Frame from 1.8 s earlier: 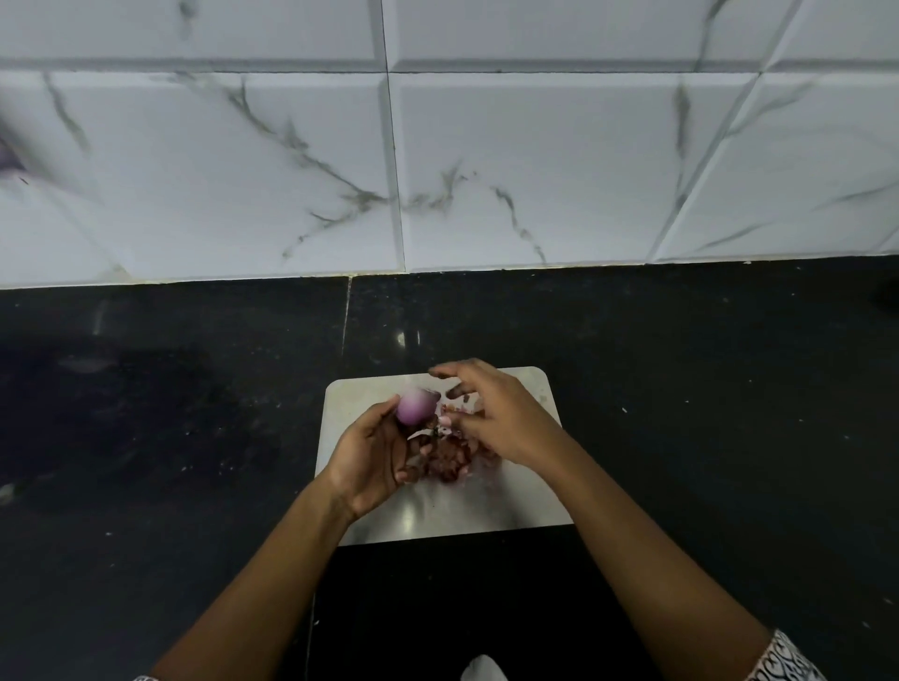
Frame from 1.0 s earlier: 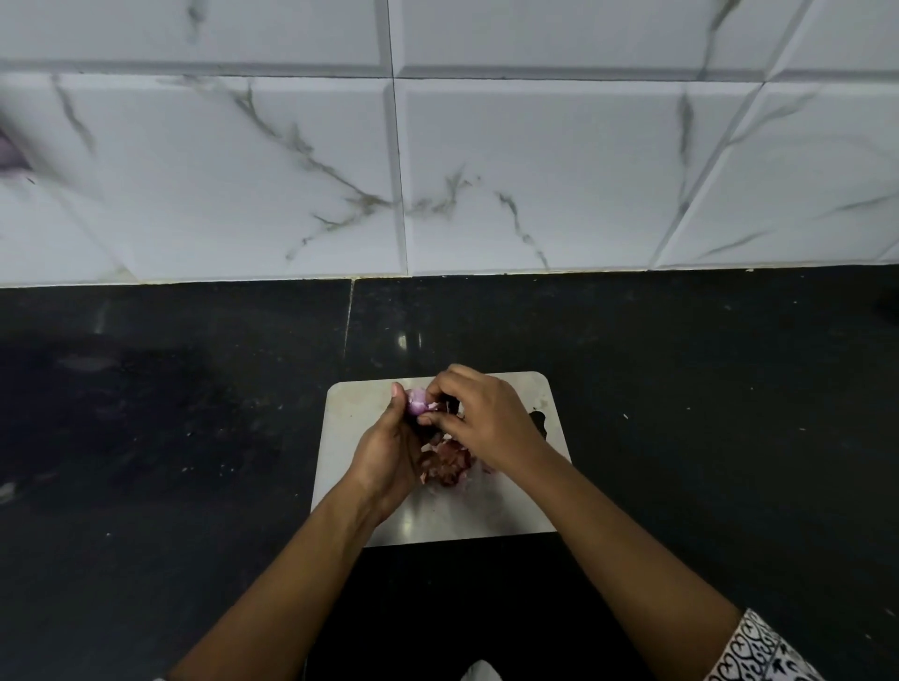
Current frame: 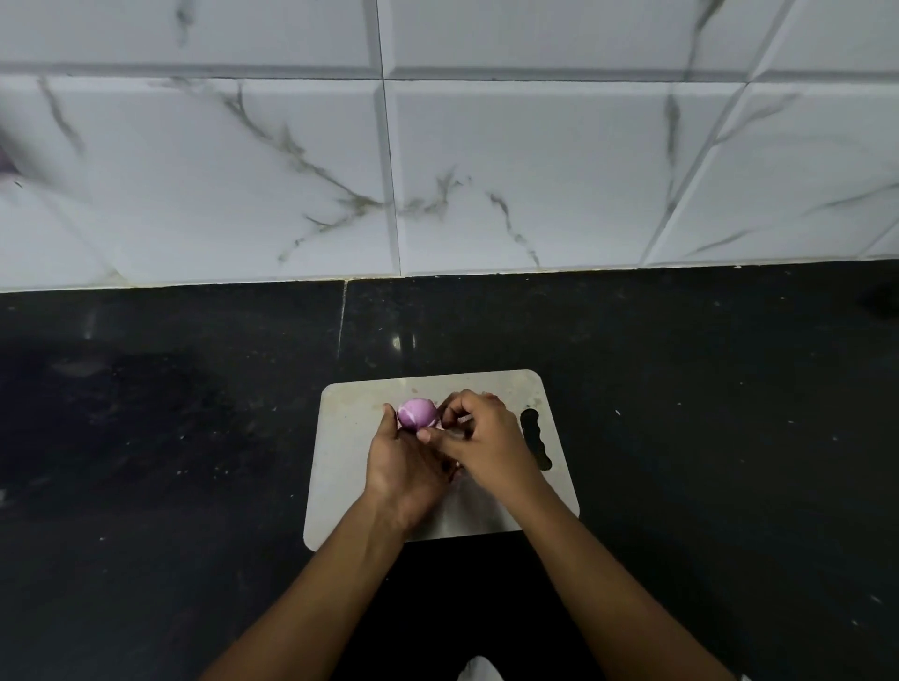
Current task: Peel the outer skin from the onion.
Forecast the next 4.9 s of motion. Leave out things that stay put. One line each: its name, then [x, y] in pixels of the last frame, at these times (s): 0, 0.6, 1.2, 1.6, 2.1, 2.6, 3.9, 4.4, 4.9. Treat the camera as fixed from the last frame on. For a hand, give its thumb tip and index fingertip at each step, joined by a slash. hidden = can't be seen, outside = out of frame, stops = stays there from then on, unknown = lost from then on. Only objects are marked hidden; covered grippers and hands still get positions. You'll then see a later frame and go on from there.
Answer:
small purple onion: [417, 413] [420, 399] [424, 397] [422, 408] [405, 413] [406, 408] [408, 429] [410, 409] [419, 414]
left hand: [391, 405]/[450, 407] [413, 396]/[435, 395] [423, 398]/[432, 381] [418, 410]/[421, 384] [404, 416]/[416, 391] [414, 411]/[414, 384] [426, 435]/[419, 397] [413, 409]/[418, 396] [415, 407]/[430, 400]
right hand: [418, 431]/[441, 425] [431, 401]/[434, 382] [421, 389]/[434, 380] [436, 383]/[432, 378] [440, 399]/[435, 376] [406, 402]/[408, 383] [419, 414]/[421, 413] [414, 399]/[419, 386] [434, 404]/[427, 393]

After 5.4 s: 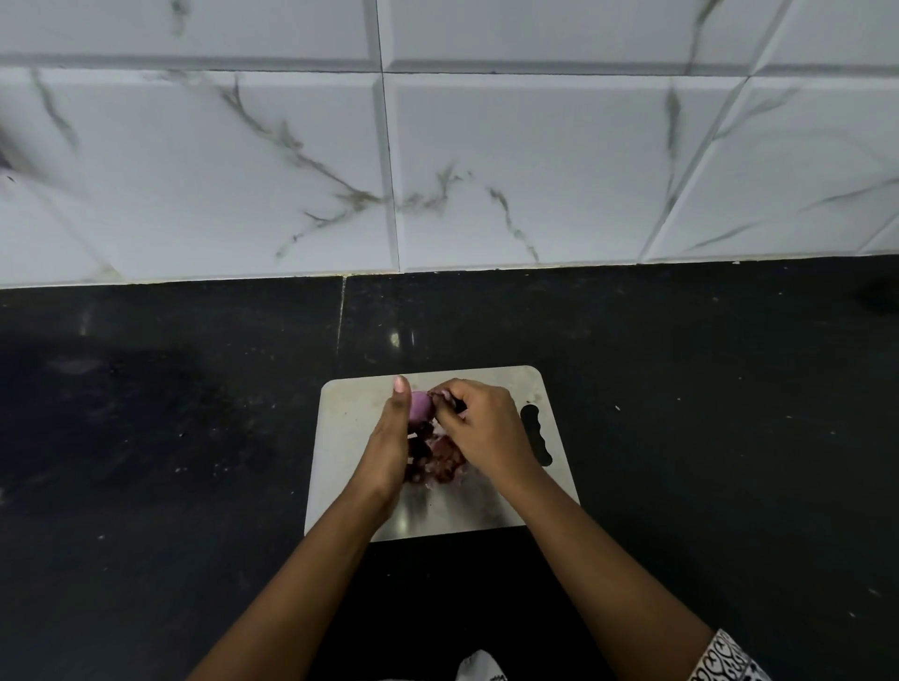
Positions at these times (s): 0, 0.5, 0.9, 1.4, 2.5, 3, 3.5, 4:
small purple onion: [419, 406] [417, 400] [398, 411] [421, 398] [434, 401] [441, 401] [477, 395] [501, 397]
left hand: [402, 378]/[445, 398] [395, 384]/[431, 399] [388, 390]/[426, 405] [410, 406]/[428, 406] [414, 399]/[442, 404] [432, 388]/[429, 414] [412, 411]/[426, 416] [439, 442]/[419, 427]
right hand: [432, 396]/[428, 394] [447, 388]/[442, 393] [456, 404]/[456, 380] [407, 409]/[406, 375] [431, 400]/[426, 378] [444, 386]/[427, 377] [491, 380]/[468, 382] [515, 375]/[487, 383]

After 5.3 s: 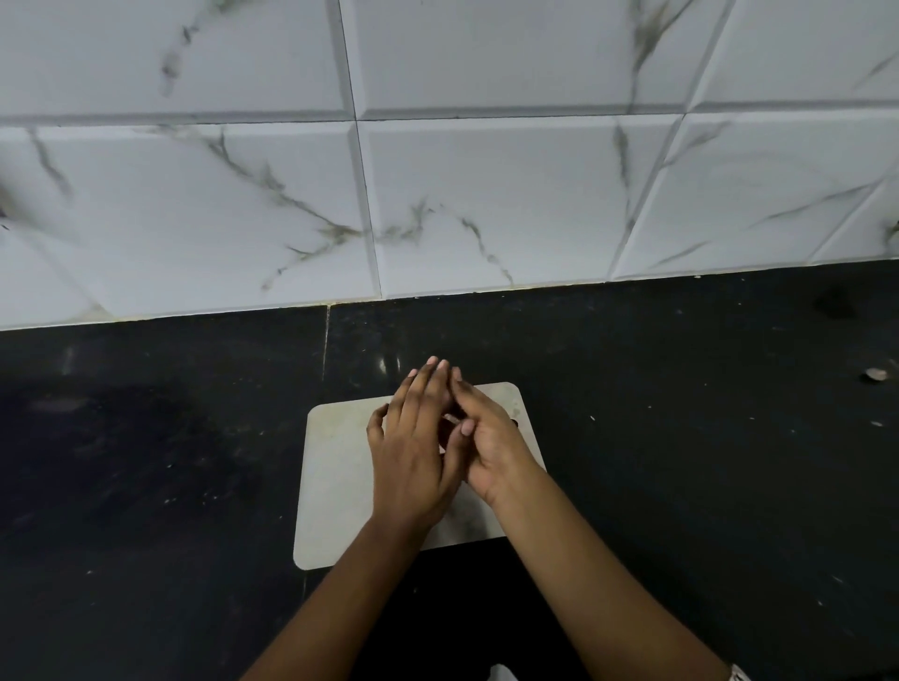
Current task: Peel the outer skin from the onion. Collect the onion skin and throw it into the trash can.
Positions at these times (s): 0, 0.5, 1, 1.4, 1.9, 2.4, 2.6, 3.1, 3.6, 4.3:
small purple onion: hidden [428, 392] [439, 409] [439, 419] [460, 417] [571, 434] stops
bunch of reddish onion skins: [439, 473] [439, 473] [439, 473] [439, 473] [439, 473] [439, 473] [439, 473] [444, 460] [438, 460] [394, 415]
left hand: [460, 409]/[446, 360] [436, 383]/[438, 365] [395, 392]/[415, 386] [428, 403]/[444, 400] [427, 416]/[432, 400] [381, 450]/[381, 433] [388, 459]/[388, 452] [398, 435]/[404, 421] [405, 430]/[424, 422] [385, 389]/[415, 381]
right hand: [449, 370]/[422, 378] [440, 379]/[422, 384] [428, 429]/[451, 367] [427, 440]/[435, 362] [448, 439]/[478, 360] [563, 455]/[585, 399] [597, 431]/[606, 392] [455, 403]/[440, 403] [465, 451]/[437, 426] [399, 402]/[384, 385]

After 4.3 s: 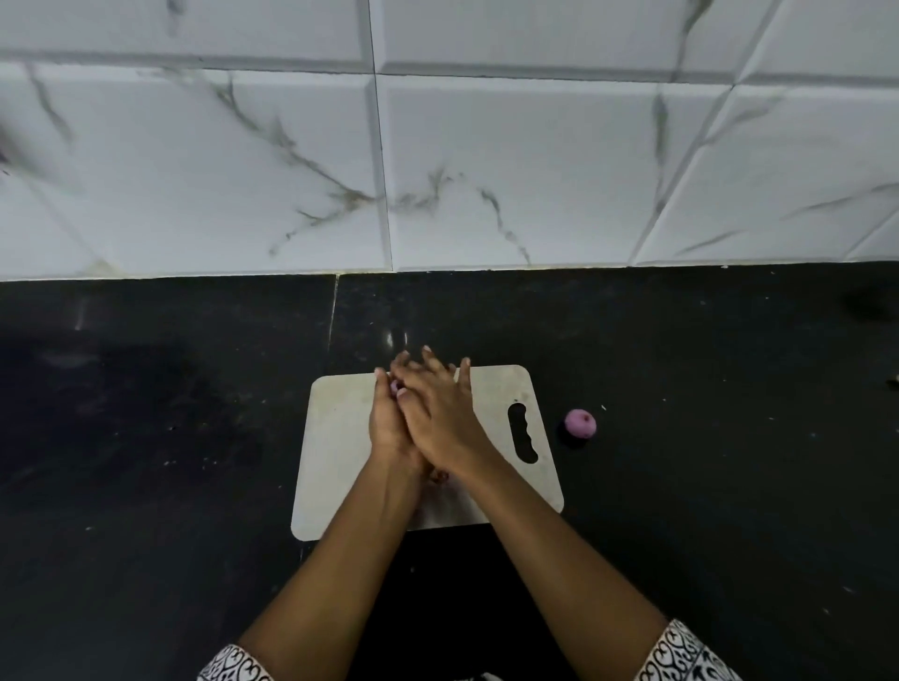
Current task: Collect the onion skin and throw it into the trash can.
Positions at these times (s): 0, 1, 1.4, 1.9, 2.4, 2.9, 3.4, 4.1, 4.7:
bunch of reddish onion skins: [400, 392] [340, 445] [394, 418] [368, 423] [335, 445] [353, 452] [353, 456] [356, 455] [393, 421]
left hand: [392, 364]/[423, 358] [324, 410]/[349, 410] [372, 377]/[403, 376] [348, 390]/[380, 391] [324, 404]/[334, 417] [343, 408]/[355, 421] [345, 410]/[359, 424] [349, 407]/[365, 421] [371, 381]/[409, 387]
right hand: [406, 378]/[392, 361] [433, 457]/[414, 441] [408, 407]/[398, 389] [410, 451]/[382, 423] [403, 524]/[410, 449] [424, 449]/[455, 394] [452, 407]/[421, 394] [459, 410]/[445, 407] [396, 422]/[385, 408]

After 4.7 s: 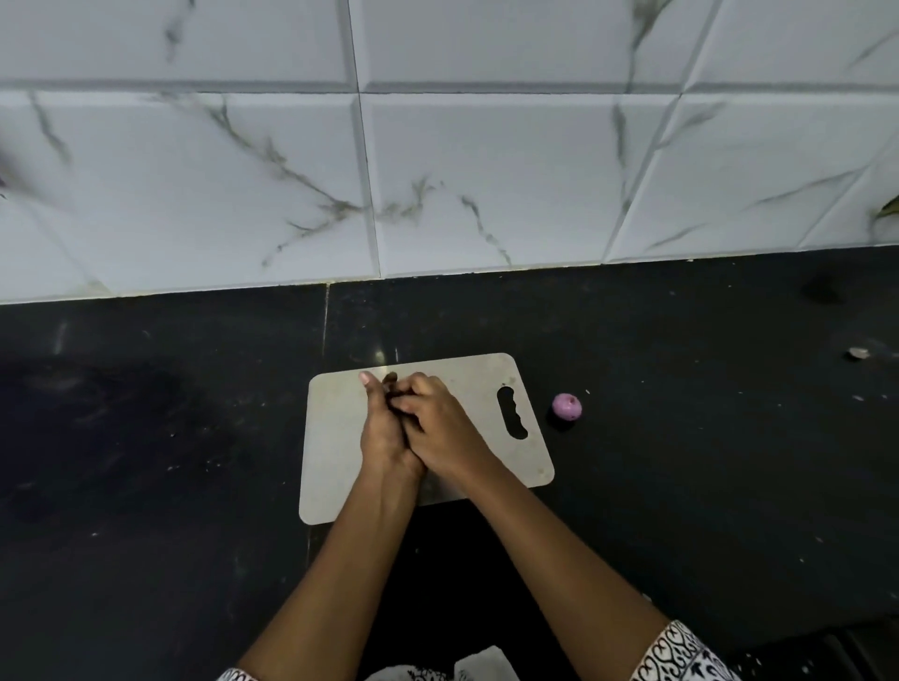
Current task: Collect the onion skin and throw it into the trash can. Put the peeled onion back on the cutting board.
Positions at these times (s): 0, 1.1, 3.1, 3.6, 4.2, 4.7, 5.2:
bunch of reddish onion skins: [395, 397] outside outside hidden hidden hidden hidden
left hand: [369, 372]/[405, 376] outside outside outside [370, 552]/[370, 509] [382, 436]/[358, 401] [395, 457]/[370, 419]
right hand: [395, 409]/[383, 397] outside outside outside [500, 593]/[490, 567] [464, 435]/[469, 398] [483, 458]/[487, 415]

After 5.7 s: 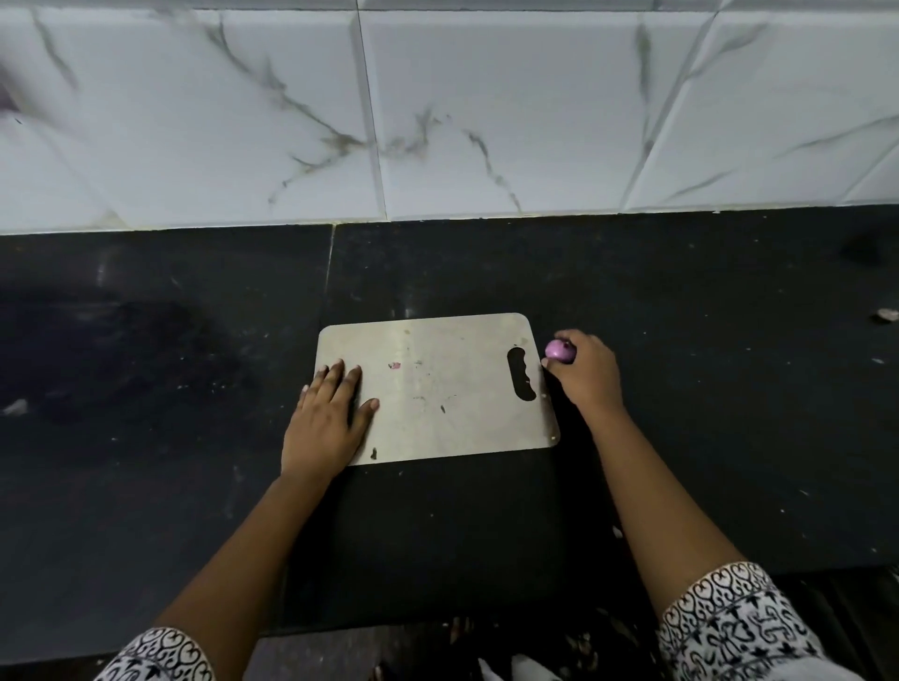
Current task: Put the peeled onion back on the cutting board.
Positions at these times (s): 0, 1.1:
small purple onion: [559, 351] [430, 376]
right hand: [546, 360]/[560, 331] [477, 376]/[485, 344]

